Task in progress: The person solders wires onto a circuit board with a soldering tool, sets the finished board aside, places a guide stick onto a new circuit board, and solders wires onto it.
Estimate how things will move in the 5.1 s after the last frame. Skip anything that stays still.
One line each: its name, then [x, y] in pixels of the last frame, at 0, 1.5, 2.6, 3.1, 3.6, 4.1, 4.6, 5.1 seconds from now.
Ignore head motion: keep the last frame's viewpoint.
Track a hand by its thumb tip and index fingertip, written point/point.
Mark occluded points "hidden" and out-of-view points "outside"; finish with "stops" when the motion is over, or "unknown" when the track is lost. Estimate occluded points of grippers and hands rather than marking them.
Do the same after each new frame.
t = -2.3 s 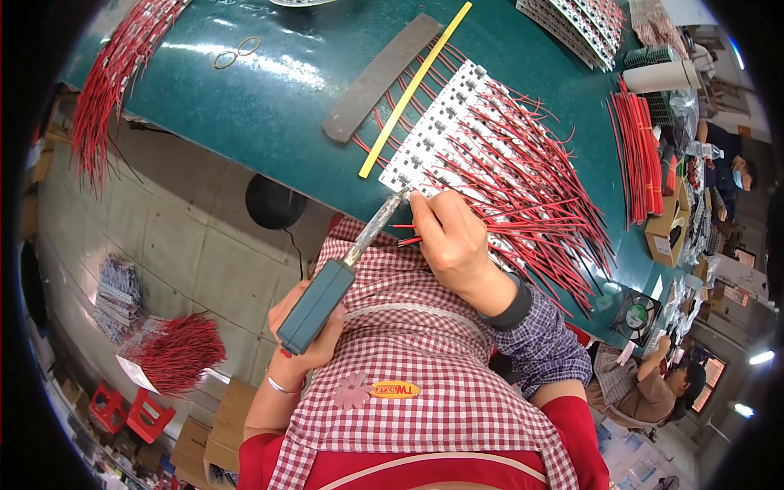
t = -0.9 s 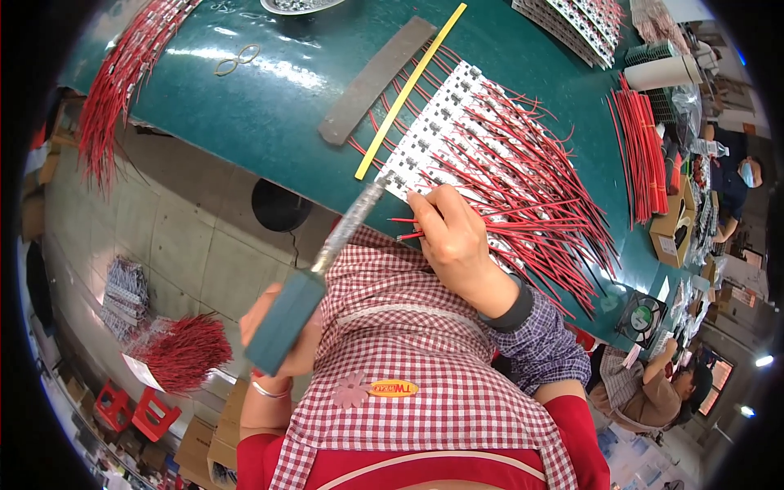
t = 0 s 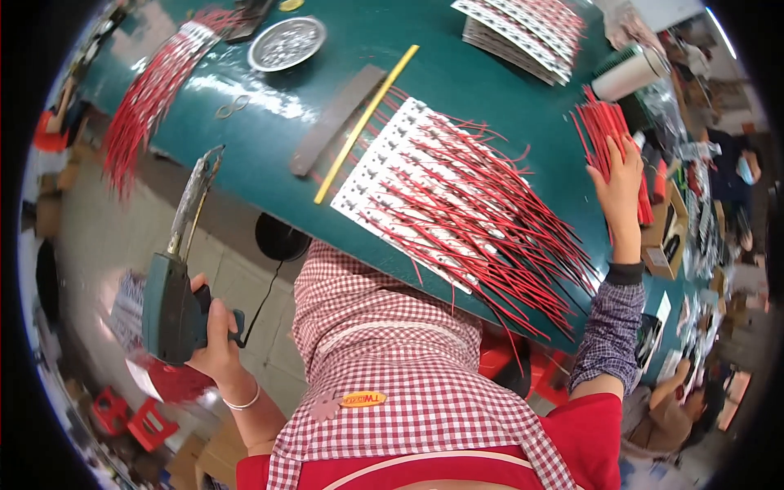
dark green soldering gun: [174, 284] [166, 310] [151, 248] [208, 189] [233, 203] [209, 230] [188, 228] [209, 200]
white circuit board with long red wires: [423, 190] hidden [175, 56] stops
white circuit board with short red wires: [527, 22] [527, 22] [528, 3] [536, 7] [543, 165] [525, 206] stops
flat dark grey bar: [337, 119] [337, 119] [337, 119] [337, 119] [337, 119] [430, 159] [361, 122] [299, 110]
thin yellow stick: [364, 122] [364, 122] [364, 122] [364, 122] [364, 122] [461, 148] [392, 112] [326, 92]
left hand: [211, 303]/[181, 282] [192, 309]/[174, 301] [178, 249]/[166, 238] [240, 213]/[232, 189] [269, 233]/[261, 206] [247, 256]/[235, 228] [221, 245]/[210, 221] [239, 222]/[233, 199]

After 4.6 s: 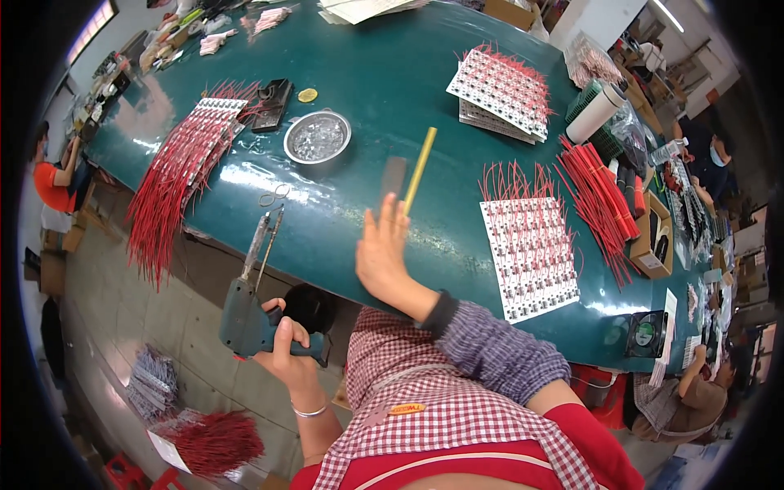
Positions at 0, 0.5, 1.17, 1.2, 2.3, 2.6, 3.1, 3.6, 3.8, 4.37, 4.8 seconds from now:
dark green soldering gun: [247, 306] [265, 281] [238, 289] [237, 290] [244, 279] [253, 276] [387, 241] [370, 239] [354, 233] [332, 217] [345, 218]
white circuit board with short red wires: [530, 256] [529, 254] [460, 242] [459, 240] [456, 250] [456, 250] [456, 250] [448, 252] [441, 251] [414, 254] [431, 251]
flat dark grey bar: [387, 206] [339, 200] [339, 200] [339, 200] [399, 201] [406, 181] stops
thin yellow stick: [410, 194] [365, 161] stops
handful of red wires: hidden hidden hidden hidden hidden hidden [589, 221] [578, 230] [602, 245] [630, 236] [604, 217]
left hand: [283, 320]/[267, 300] [296, 300]/[287, 280] [272, 300]/[258, 286] [269, 300]/[256, 286] [279, 295]/[267, 279] [288, 297]/[278, 276] [407, 276]/[398, 248] [393, 264]/[367, 232] [378, 260]/[360, 235] [354, 240]/[341, 218] [364, 249]/[346, 220]
right hand: [364, 243]/[370, 209] [488, 262]/[509, 228] [440, 266]/[424, 239] [437, 250]/[420, 228] [405, 220]/[379, 207] [465, 206]/[448, 187] [579, 221]/[581, 216] [571, 233]/[575, 223] [586, 214]/[591, 213] [644, 227]/[655, 223] [601, 212]/[601, 208]

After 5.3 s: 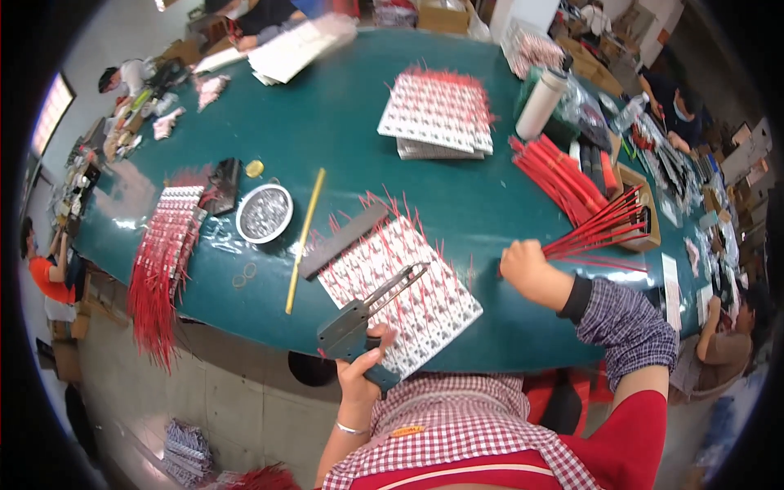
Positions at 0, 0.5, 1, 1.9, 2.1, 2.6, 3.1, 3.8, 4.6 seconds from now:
dark green soldering gun: [353, 323] [383, 311] [383, 309] [419, 317] [425, 320] [425, 326] [416, 337] [430, 337] [402, 345]
white circuit board with short red wires: [398, 294] [406, 282] stops
handful of red wires: [570, 243] [580, 301] [539, 291] [535, 290] [534, 290] [533, 290] [533, 290] [534, 288] [532, 303]
left hand: [376, 353]/[360, 320] [409, 341]/[391, 304] [404, 339]/[391, 308] [430, 335]/[424, 323] [432, 338]/[427, 323] [429, 345]/[426, 331] [422, 353]/[419, 340] [430, 357]/[430, 345] [418, 361]/[408, 347]
right hand: [517, 273]/[516, 274] [530, 296]/[531, 291] [501, 281]/[495, 261] [504, 295]/[493, 270] [502, 296]/[491, 272] [501, 294]/[491, 272] [501, 294]/[490, 272] [494, 288]/[491, 273] [503, 308]/[489, 272]

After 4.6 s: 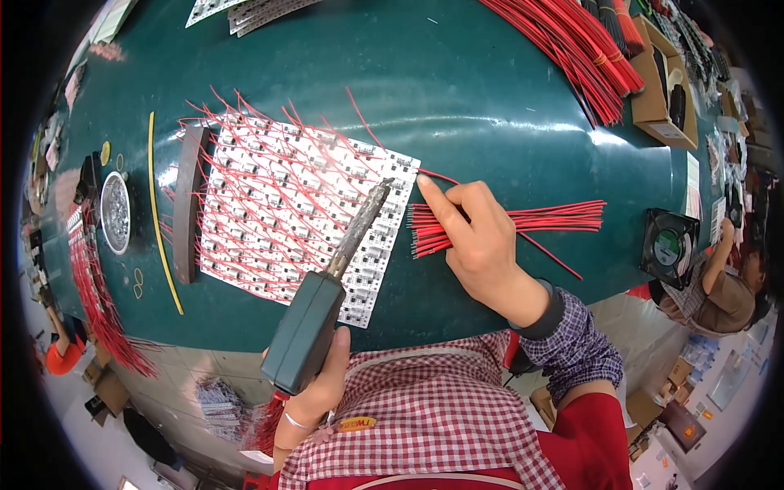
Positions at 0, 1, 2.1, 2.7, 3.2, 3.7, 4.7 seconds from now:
dark green soldering gun: [314, 312] [343, 303] [351, 312] [323, 327] [323, 326] [333, 325] [331, 331]
handful of red wires: [506, 224] [502, 226] [499, 226] [500, 228] [499, 240] stops
left hand: [339, 330]/[322, 312] [350, 327]/[345, 312] [354, 333]/[350, 325] [342, 340]/[330, 324] [340, 343]/[329, 324] [344, 345]/[334, 327] [342, 348]/[336, 335]
right hand: [460, 224]/[424, 177] [448, 220]/[422, 195] [437, 217]/[420, 195] [440, 216]/[422, 193] [448, 237]/[413, 201] [439, 233]/[414, 208] [435, 234]/[414, 212]

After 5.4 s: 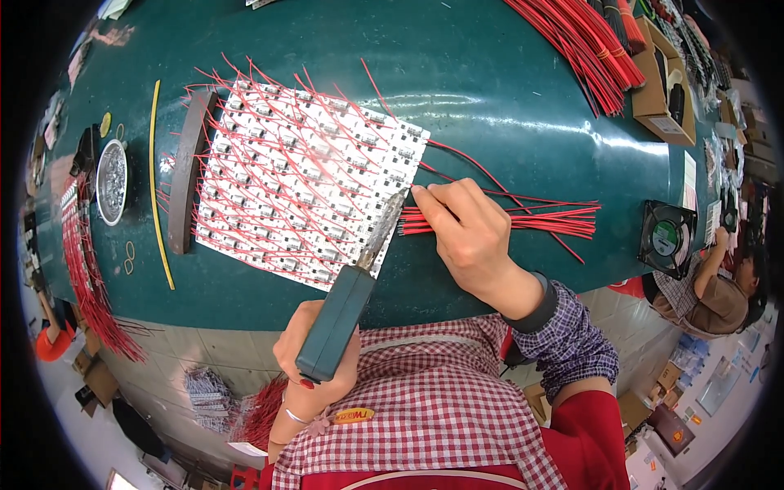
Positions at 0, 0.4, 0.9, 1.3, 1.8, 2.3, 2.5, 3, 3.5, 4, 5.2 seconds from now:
dark green soldering gun: [344, 305] [334, 310] [320, 316] [327, 318] [337, 316] [331, 324] [333, 324] [343, 321] [287, 334] [234, 344] [334, 327]
handful of red wires: [499, 220] [499, 221] [497, 237] [493, 239] [494, 237] [492, 237] [493, 238] [492, 239] [493, 242] [491, 256] [485, 257]
left hand: [347, 328]/[342, 316] [344, 332]/[337, 316] [336, 330]/[324, 313] [339, 336]/[328, 316] [341, 337]/[336, 323] [339, 341]/[334, 329] [338, 343]/[335, 328] [346, 344]/[340, 334] [123, 426]/[96, 414] [271, 368]/[232, 337] [340, 345]/[332, 337]
right hand: [437, 212]/[421, 188] [438, 212]/[420, 188] [442, 234]/[411, 193] [440, 234]/[411, 202] [436, 233]/[413, 207] [435, 233]/[412, 207] [437, 233]/[412, 207] [432, 231]/[411, 208] [435, 235]/[412, 211] [431, 250]/[408, 221] [429, 251]/[404, 225]

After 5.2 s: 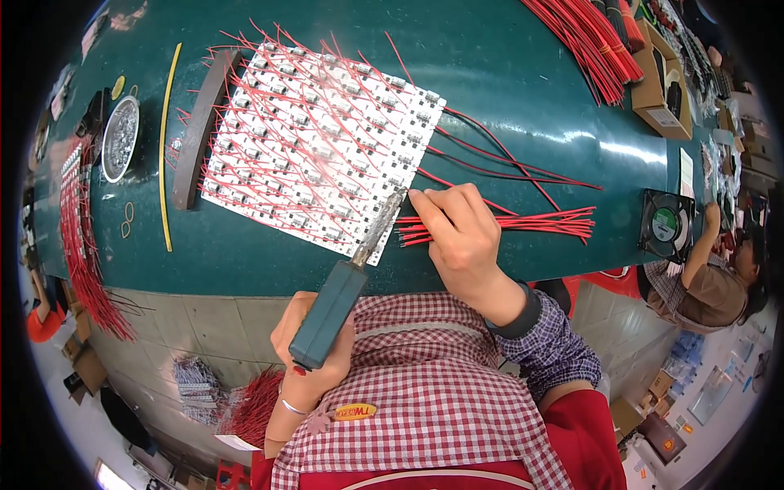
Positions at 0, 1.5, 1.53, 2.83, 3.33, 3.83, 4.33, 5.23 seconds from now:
dark green soldering gun: [338, 298] [311, 315] [311, 316] [332, 312] [323, 319] [338, 316] [313, 327] [325, 320]
handful of red wires: [496, 225] [499, 235] [499, 235] [493, 237] stops
left hand: [343, 318]/[336, 307] [331, 329]/[322, 313] [331, 329]/[322, 313] [338, 331]/[332, 320] [332, 334]/[328, 322] [338, 337]/[332, 331] [330, 340]/[320, 325] [336, 335]/[330, 325]
right hand: [440, 220]/[417, 190] [430, 224]/[410, 184] [430, 225]/[410, 187] [428, 235]/[410, 210] [428, 235]/[411, 209] [427, 235]/[409, 209] [420, 237]/[413, 213] [418, 236]/[413, 212]

